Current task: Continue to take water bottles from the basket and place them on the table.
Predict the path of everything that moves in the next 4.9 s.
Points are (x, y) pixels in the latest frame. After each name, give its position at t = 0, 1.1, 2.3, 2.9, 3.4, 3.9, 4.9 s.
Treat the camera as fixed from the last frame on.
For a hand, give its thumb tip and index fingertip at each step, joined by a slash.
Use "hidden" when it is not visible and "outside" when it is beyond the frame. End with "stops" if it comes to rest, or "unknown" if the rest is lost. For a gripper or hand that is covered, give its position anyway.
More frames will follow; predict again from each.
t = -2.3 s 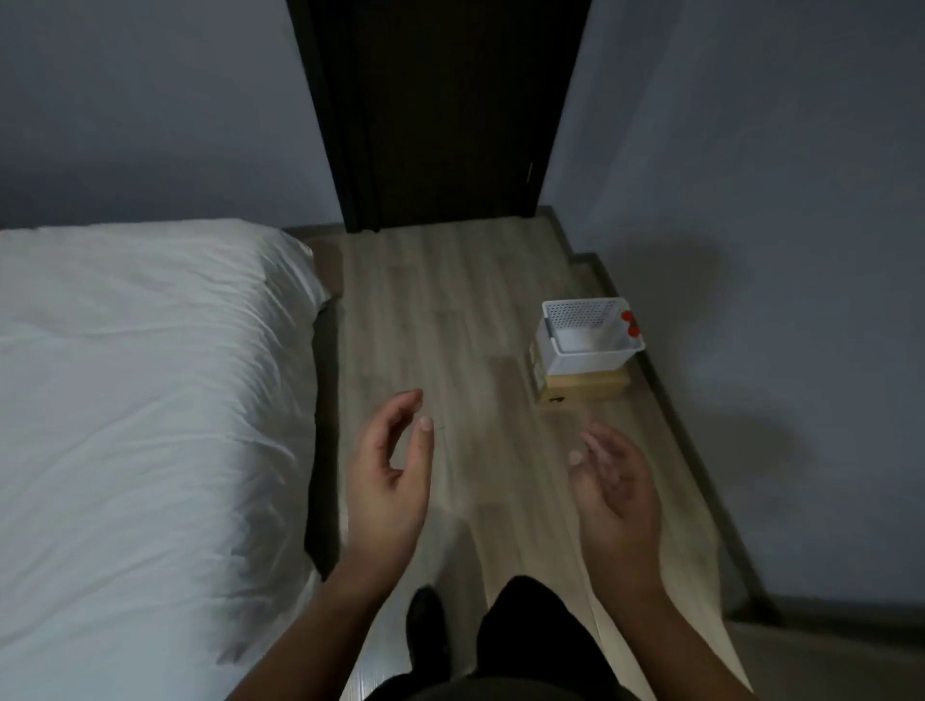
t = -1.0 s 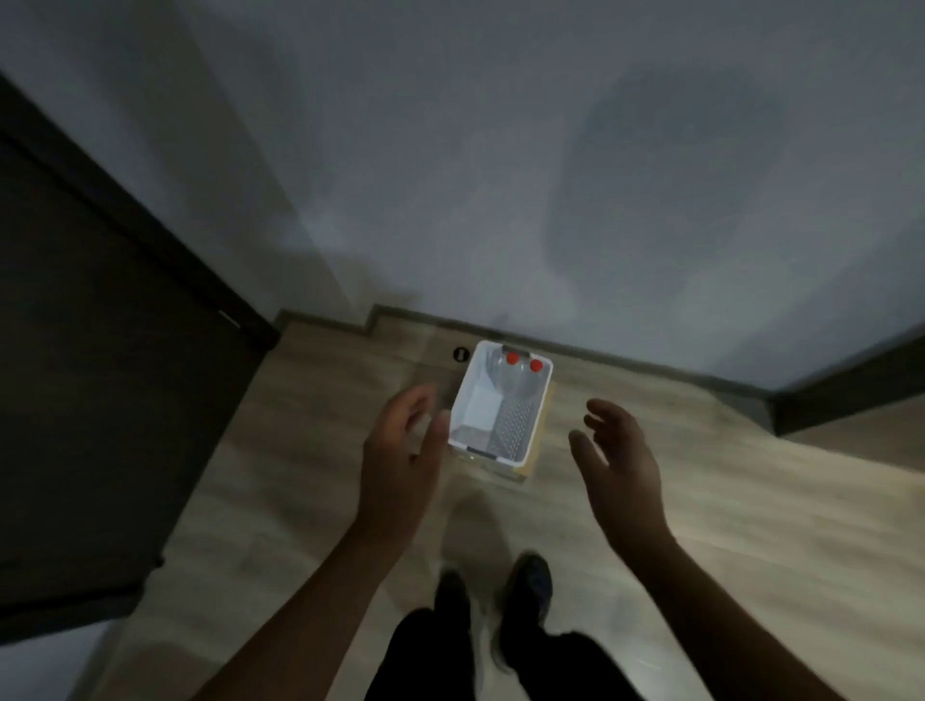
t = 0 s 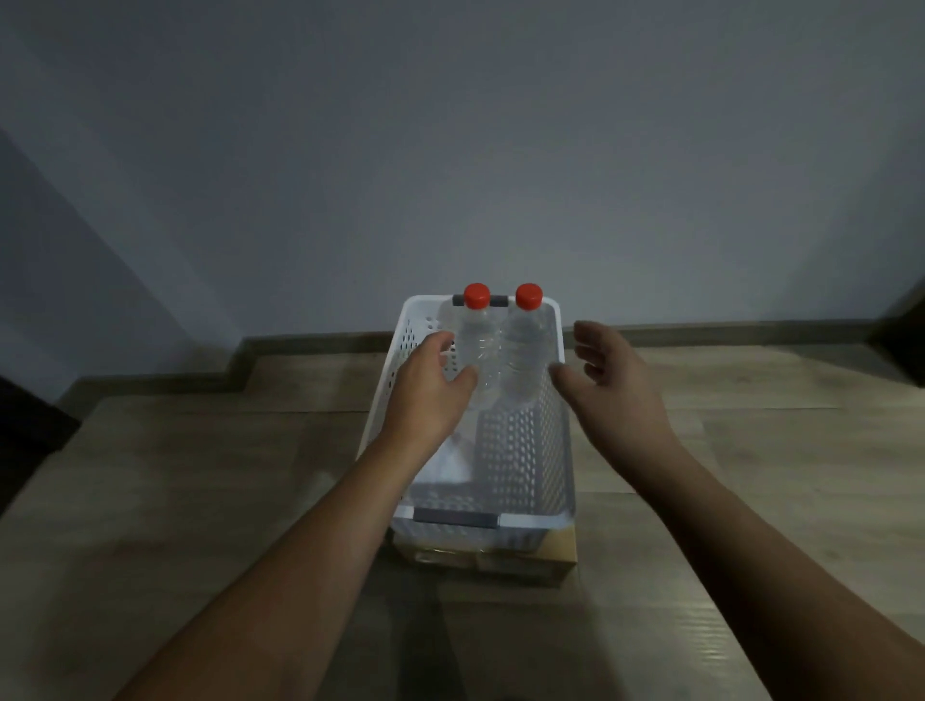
clear water bottle with red cap: (476, 347) (417, 336) (403, 286) hidden hidden hidden hidden
clear water bottle with red cap: (523, 347) (515, 340) (511, 278) hidden hidden hidden hidden
left hand: (478, 360)/(458, 333) (444, 352)/(409, 318) (431, 305)/(410, 272) unknown
right hand: (550, 360)/(575, 316) (500, 354)/(539, 312) (485, 284)/(501, 258) unknown

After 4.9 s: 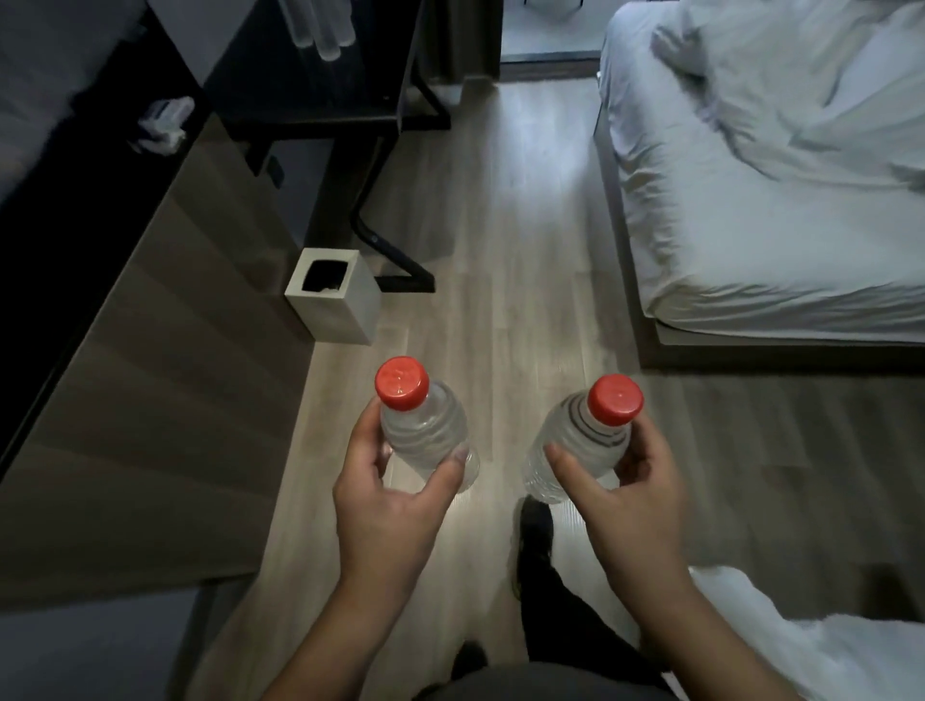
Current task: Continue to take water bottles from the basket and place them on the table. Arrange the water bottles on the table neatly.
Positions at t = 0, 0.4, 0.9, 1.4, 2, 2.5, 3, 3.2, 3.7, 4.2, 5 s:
clear water bottle with red cap: (426, 428) (429, 307) (458, 192) (471, 114) (475, 61) (430, 36) (385, 49) (373, 50) (378, 51) (387, 65) (376, 33)
clear water bottle with red cap: (581, 439) (575, 275) (570, 141) (573, 59) outside outside outside outside outside outside outside
left hand: (461, 450)/(405, 395) (496, 170)/(449, 152) (495, 26)/outside outside outside outside outside outside outside outside outside
right hand: (544, 456)/(585, 402) (556, 186)/(585, 147) (539, 12)/(563, 10) outside outside outside outside outside outside outside outside

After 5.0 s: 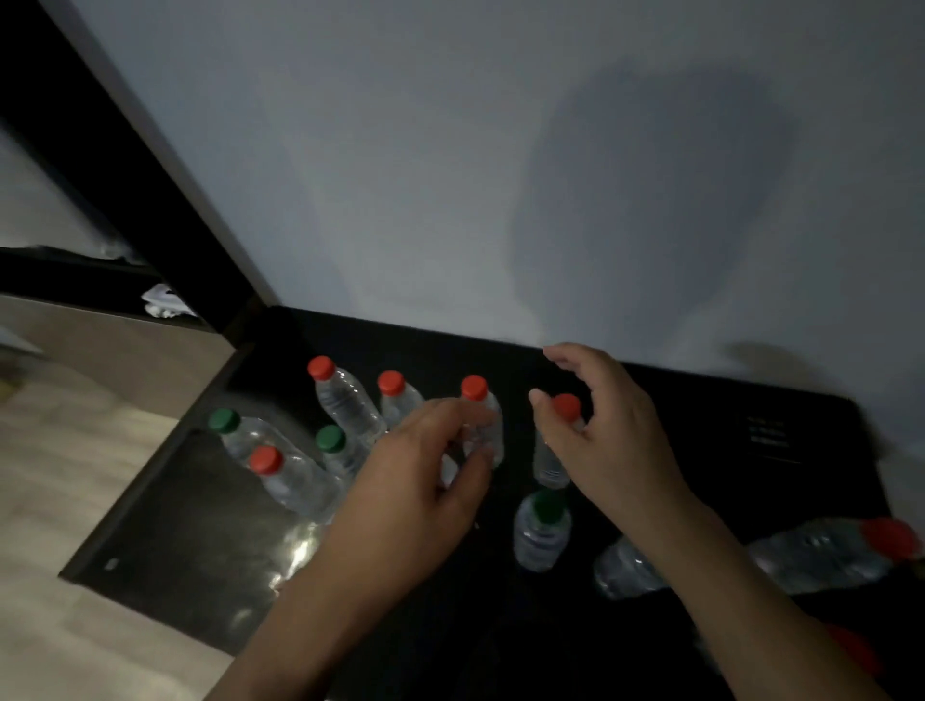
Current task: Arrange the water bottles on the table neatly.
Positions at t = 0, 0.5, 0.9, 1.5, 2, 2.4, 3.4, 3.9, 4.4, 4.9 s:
clear water bottle with red cap: (348, 403) (348, 403) (348, 404) (265, 317) (267, 281) stops
clear water bottle with red cap: (405, 405) (405, 405) (400, 422) (311, 326) (292, 281) stops
clear water bottle with red cap: (298, 484) (298, 484) (298, 484) hidden hidden hidden (310, 490) (260, 419) (280, 251) (328, 293)
clear water bottle with red cap: (441, 489) (441, 489) (441, 489) hidden hidden hidden (430, 487) (394, 395) (328, 260) (351, 295)
left hand: (486, 446)/(496, 422) (299, 346)/(304, 310) (329, 374)/(339, 364) (238, 277)/(253, 268) (245, 250)/(260, 236) (246, 250)/(263, 232) (310, 438)/(313, 420) (218, 350)/(227, 349) (251, 201)/(257, 186) (306, 254)/(319, 240)
right hand: (531, 397)/(542, 348) (365, 378)/(380, 345) (375, 388)/(391, 374) (284, 302)/(294, 290) (268, 251)/(279, 247) (270, 252)/(280, 241) (399, 465)/(417, 447) (343, 352)/(363, 334) (304, 224)/(308, 215) (328, 261)/(341, 252)

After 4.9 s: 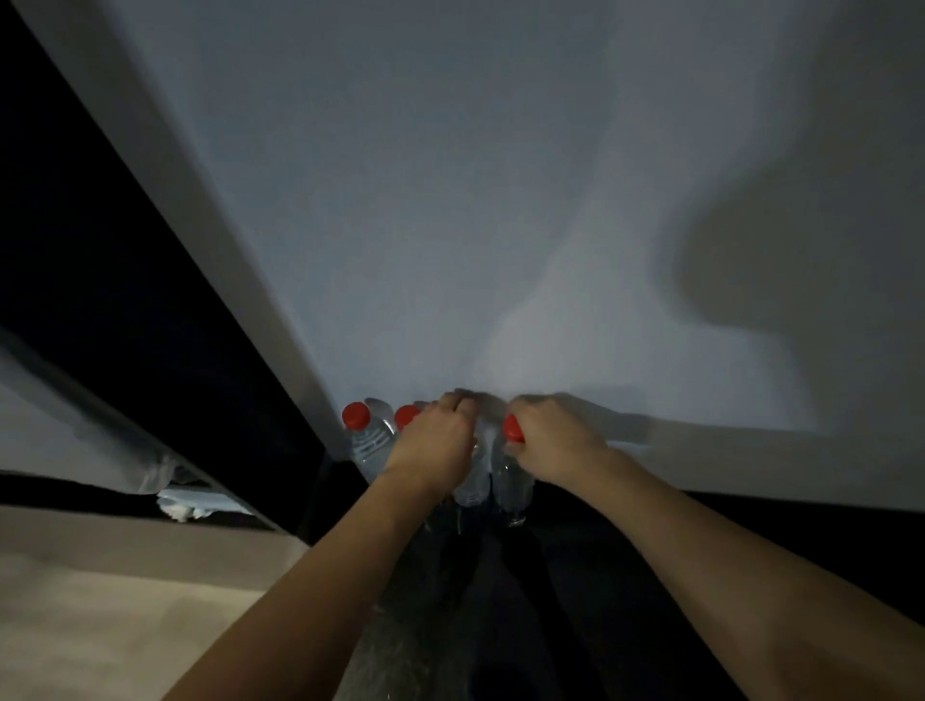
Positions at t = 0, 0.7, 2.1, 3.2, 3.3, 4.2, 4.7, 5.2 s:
clear water bottle with red cap: outside outside outside outside outside outside (765, 535) (695, 484)
clear water bottle with red cap: outside outside (579, 486) (558, 468) stops
clear water bottle with red cap: outside outside (633, 504) (593, 463) stops
clear water bottle with red cap: outside outside outside outside outside outside (754, 534) (665, 479)
left hand: (463, 428)/(469, 399) (642, 560)/(623, 494) (593, 462)/(582, 443) outside outside outside (811, 517)/(795, 504) (681, 449)/(673, 421)
right hand: (506, 441)/(513, 420) (896, 570)/(887, 526) (655, 491)/(661, 466) outside outside outside (863, 539)/(874, 524) (738, 464)/(738, 441)

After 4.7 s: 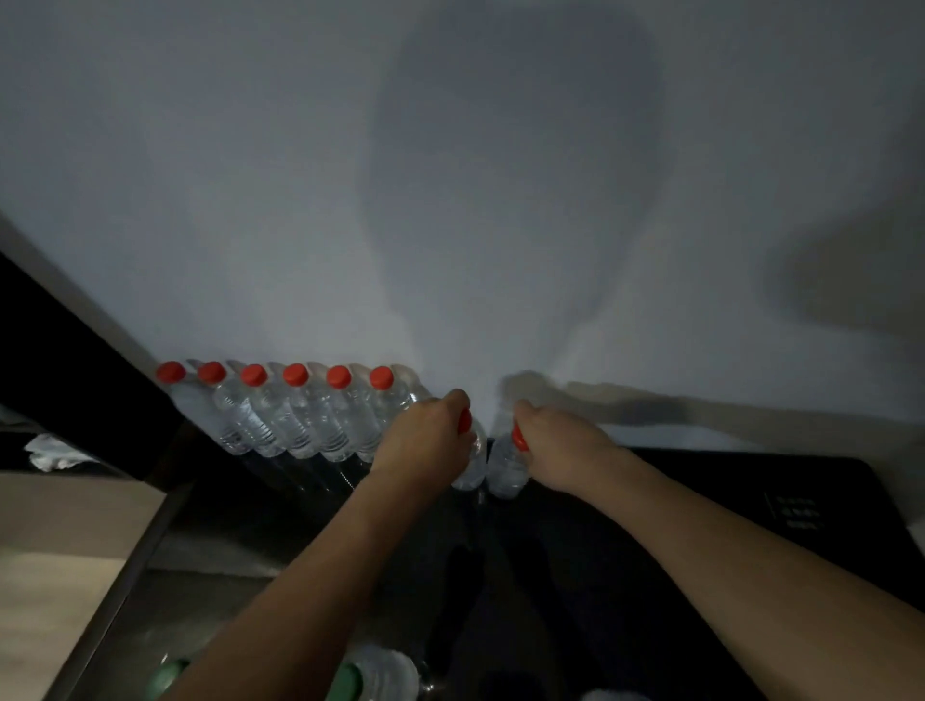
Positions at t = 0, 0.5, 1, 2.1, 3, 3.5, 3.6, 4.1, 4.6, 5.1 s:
clear water bottle with red cap: (509, 461) (472, 422) hidden (479, 419) stops
clear water bottle with red cap: hidden hidden hidden (839, 685) (513, 446) (522, 428) stops
clear water bottle with red cap: (468, 452) (442, 420) stops
clear water bottle with green cap: (376, 676) hidden hidden outside (495, 617) (504, 602) (509, 597) (571, 442) (562, 421) (562, 421)
left hand: (466, 425)/(461, 417) (430, 390)/(434, 369) (561, 409)/(550, 379) outside/(629, 696) (492, 606)/(483, 580) (508, 592)/(494, 567) (522, 579)/(499, 567) (587, 410)/(569, 394) (590, 413)/(564, 368) (352, 684)/(361, 654)
right hand: (523, 445)/(524, 431) (477, 401)/(481, 382) (615, 454)/(597, 391) (859, 655)/(863, 626) (502, 422)/(506, 402) (517, 405)/(517, 384) (525, 412)/(518, 367) (674, 507)/(683, 463) (693, 538)/(690, 487) (461, 698)/(455, 620)

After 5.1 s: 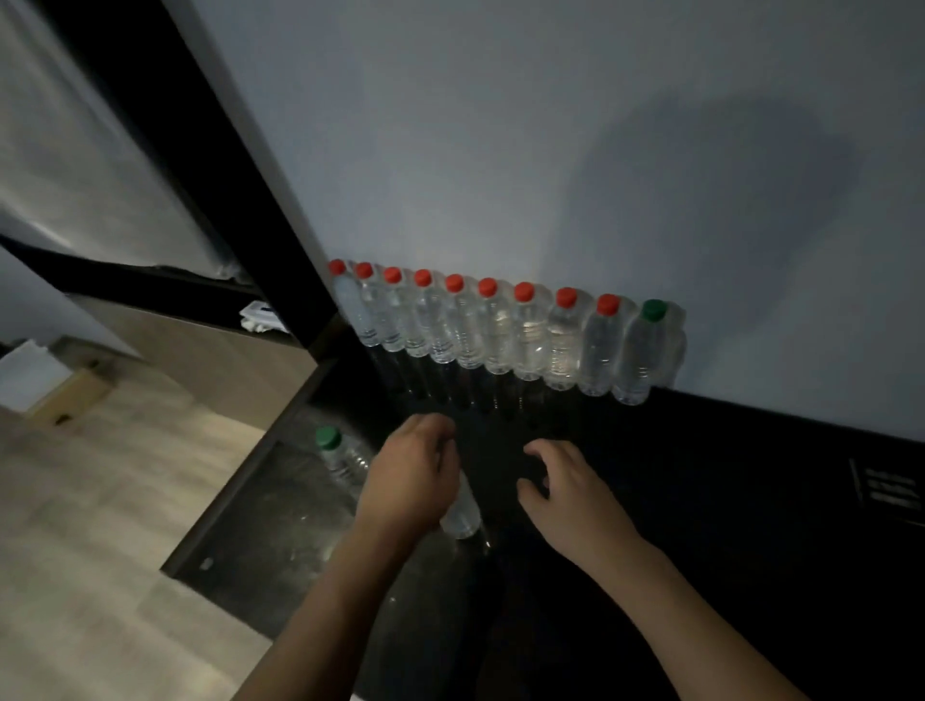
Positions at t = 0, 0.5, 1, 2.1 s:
clear water bottle with green cap: (345, 461) (348, 476) (577, 464) (715, 354)
clear water bottle with green cap: (457, 506) (461, 497) (644, 491) (720, 382)
left hand: (447, 443)/(454, 434) (340, 447)/(351, 428) (573, 427)/(588, 397) (702, 328)/(710, 316)
right hand: (516, 476)/(521, 437) (425, 472)/(442, 453) (649, 457)/(672, 455) (750, 342)/(762, 331)

